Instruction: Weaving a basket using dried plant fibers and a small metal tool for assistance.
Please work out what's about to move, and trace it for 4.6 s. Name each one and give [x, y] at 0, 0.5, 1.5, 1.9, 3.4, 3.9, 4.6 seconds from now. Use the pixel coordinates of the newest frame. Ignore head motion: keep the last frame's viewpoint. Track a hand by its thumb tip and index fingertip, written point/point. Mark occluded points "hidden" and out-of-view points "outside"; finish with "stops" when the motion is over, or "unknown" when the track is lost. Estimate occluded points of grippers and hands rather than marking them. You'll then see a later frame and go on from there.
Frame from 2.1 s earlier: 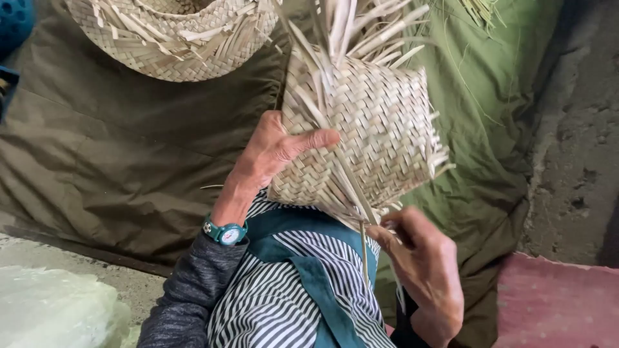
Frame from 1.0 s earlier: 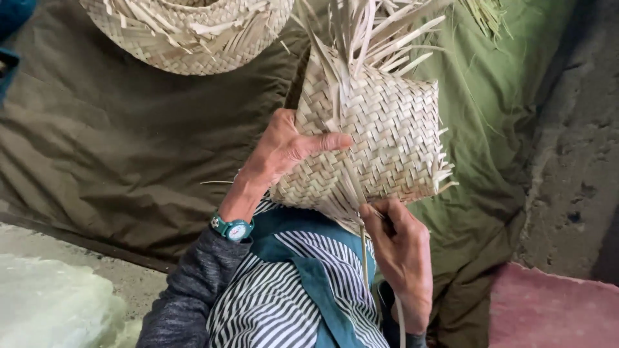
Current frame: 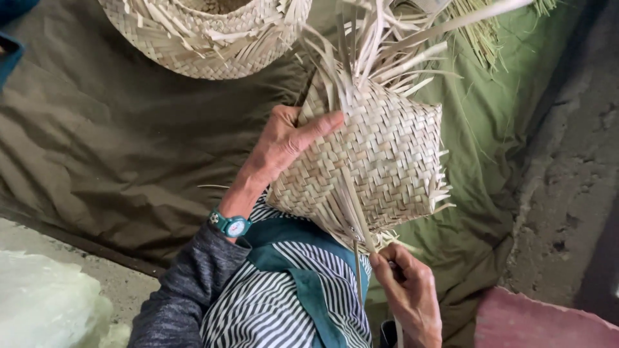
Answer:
small metal tweezers: [390, 263] [382, 237] [364, 171] [362, 169] stops
left hand: [334, 129]/[338, 119] [337, 138]/[337, 134] [346, 134]/[346, 146] [355, 154]/[345, 155] [362, 132]/[323, 84] [334, 115]/[320, 82] [275, 27]/[284, 11]
right hand: [373, 260]/[376, 274] [458, 266]/[449, 252] [373, 210]/[371, 181] [371, 206]/[367, 174] [365, 179]/[362, 170] [364, 183]/[361, 172] [366, 189]/[367, 178]

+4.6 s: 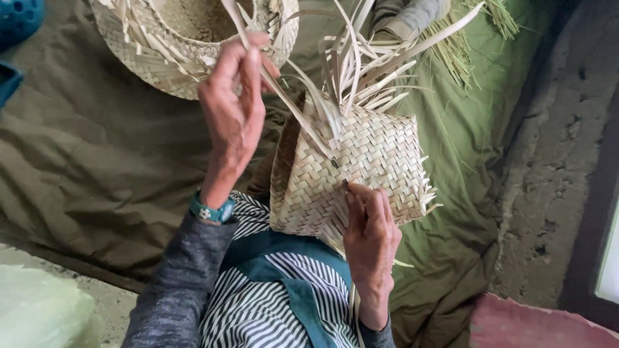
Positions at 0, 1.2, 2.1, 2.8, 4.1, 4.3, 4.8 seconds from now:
partly woven straw basket: [346, 169] [363, 167] stops
small metal tweezers: [343, 181] [357, 184] [361, 185] [366, 191] [370, 184] stops
left hand: [261, 54]/[268, 40] [333, 129]/[310, 132] [350, 139]/[333, 129] [356, 147]/[339, 131] [347, 141]/[346, 138] [340, 151]/[340, 153] [343, 142]/[336, 141]
right hand: [351, 198]/[351, 187] [357, 198]/[365, 188] [356, 193]/[374, 201] [354, 194]/[387, 210] [355, 195]/[382, 198] stops

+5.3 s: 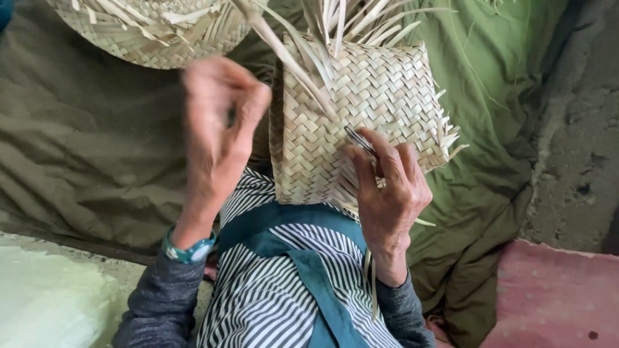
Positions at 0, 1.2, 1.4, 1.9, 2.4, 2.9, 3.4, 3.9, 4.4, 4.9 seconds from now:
small metal tweezers: [360, 140] [364, 143] [355, 157] [346, 149] [346, 146] [354, 168] [389, 215] [380, 144] [356, 138] [358, 145]
left hand: [267, 92]/[245, 73] [350, 111]/[336, 101] [344, 116]/[334, 73] [329, 118]/[338, 87] [326, 104]/[328, 100] [327, 104]/[327, 102] [317, 96]/[328, 86] [334, 86]/[274, 11] [314, 69]/[332, 69] [294, 22]/outside
right hand: [347, 148]/[365, 129] [356, 148]/[371, 133] [356, 149]/[357, 131] [363, 138]/[354, 128] [362, 139]/[350, 130] [379, 165]/[359, 151] [399, 224]/[392, 211] [359, 168]/[391, 146] [351, 153]/[368, 148] [363, 161]/[376, 164]

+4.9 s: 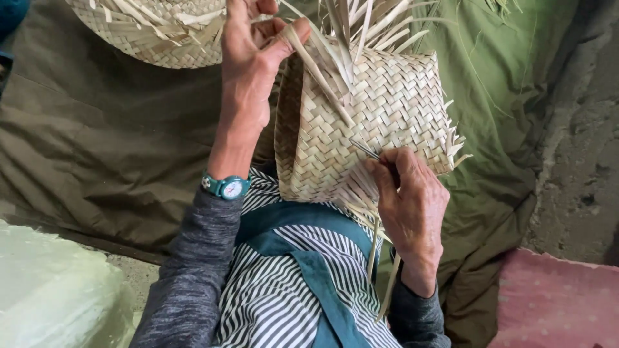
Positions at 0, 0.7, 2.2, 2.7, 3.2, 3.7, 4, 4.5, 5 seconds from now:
small metal tweezers: [366, 149] [366, 152] [460, 207] [364, 152] [367, 146] [368, 161] [388, 184] [392, 187] [373, 154]
left hand: [308, 30]/outside [307, 178]/[332, 60] [335, 122]/[309, 143] [329, 138]/[344, 120] [345, 135]/[341, 142] [344, 120]/[332, 141] [323, 114]/[331, 134] [335, 151]/[342, 142] [353, 144]/[347, 138]
right hand: [370, 164]/[383, 167] [362, 163]/[378, 165] [437, 220]/[462, 183] [353, 164]/[372, 157] [358, 159]/[378, 162] [364, 164]/[378, 186] [382, 190]/[393, 208] [377, 204]/[391, 190] [361, 167]/[379, 176]

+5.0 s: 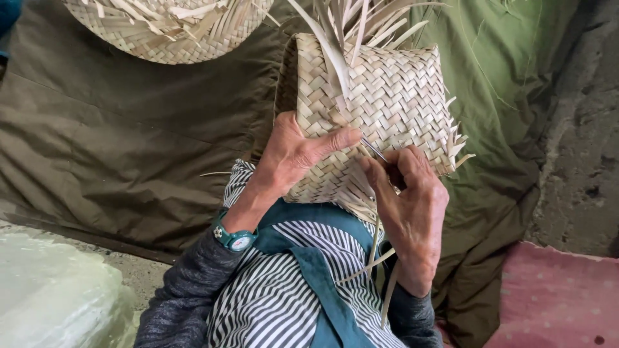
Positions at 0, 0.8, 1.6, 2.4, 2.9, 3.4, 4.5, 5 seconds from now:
small metal tweezers: [374, 150] [384, 189] [394, 202] [383, 174] [374, 153] [365, 147] [363, 149] [361, 134]
left hand: [354, 140]/[348, 133] [353, 138]/[340, 135] [342, 124]/[338, 128] [343, 112]/[339, 114] [345, 125]/[346, 118] [339, 113]/[345, 116] [345, 121]/[352, 126] [331, 96]/[302, 51]
right hand: [362, 163]/[381, 173] [372, 190]/[386, 211] [380, 208]/[396, 223] [444, 212]/[456, 189] [389, 186]/[381, 151] [383, 188]/[373, 153] [375, 165]/[363, 152] [367, 148]/[366, 135]

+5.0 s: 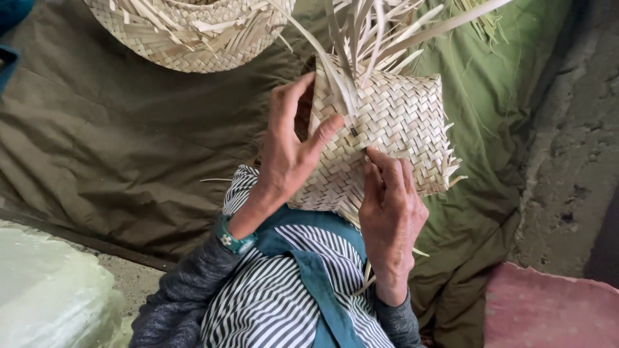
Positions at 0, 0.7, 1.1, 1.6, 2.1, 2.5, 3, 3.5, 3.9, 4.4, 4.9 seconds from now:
small metal tweezers: [365, 151] [363, 151] [363, 150] [365, 151] [370, 146] [370, 149] [372, 152] [379, 153] stops
left hand: [342, 115]/[316, 72] [294, 64]/[298, 58] [297, 60]/[302, 41] [305, 38]/[320, 43] [288, 70]/[304, 76] [126, 43]/outside [379, 103]/[341, 99] [353, 95]/[333, 95] [356, 93]/[333, 89] [358, 89]/[336, 82] [356, 96]/[348, 82]
right hand: [370, 164]/[369, 152] [368, 168]/[368, 153] [368, 170]/[369, 150] [369, 166]/[374, 149] [372, 159]/[377, 143] [372, 163]/[380, 156] [369, 163]/[383, 161] [372, 159]/[389, 167] stops

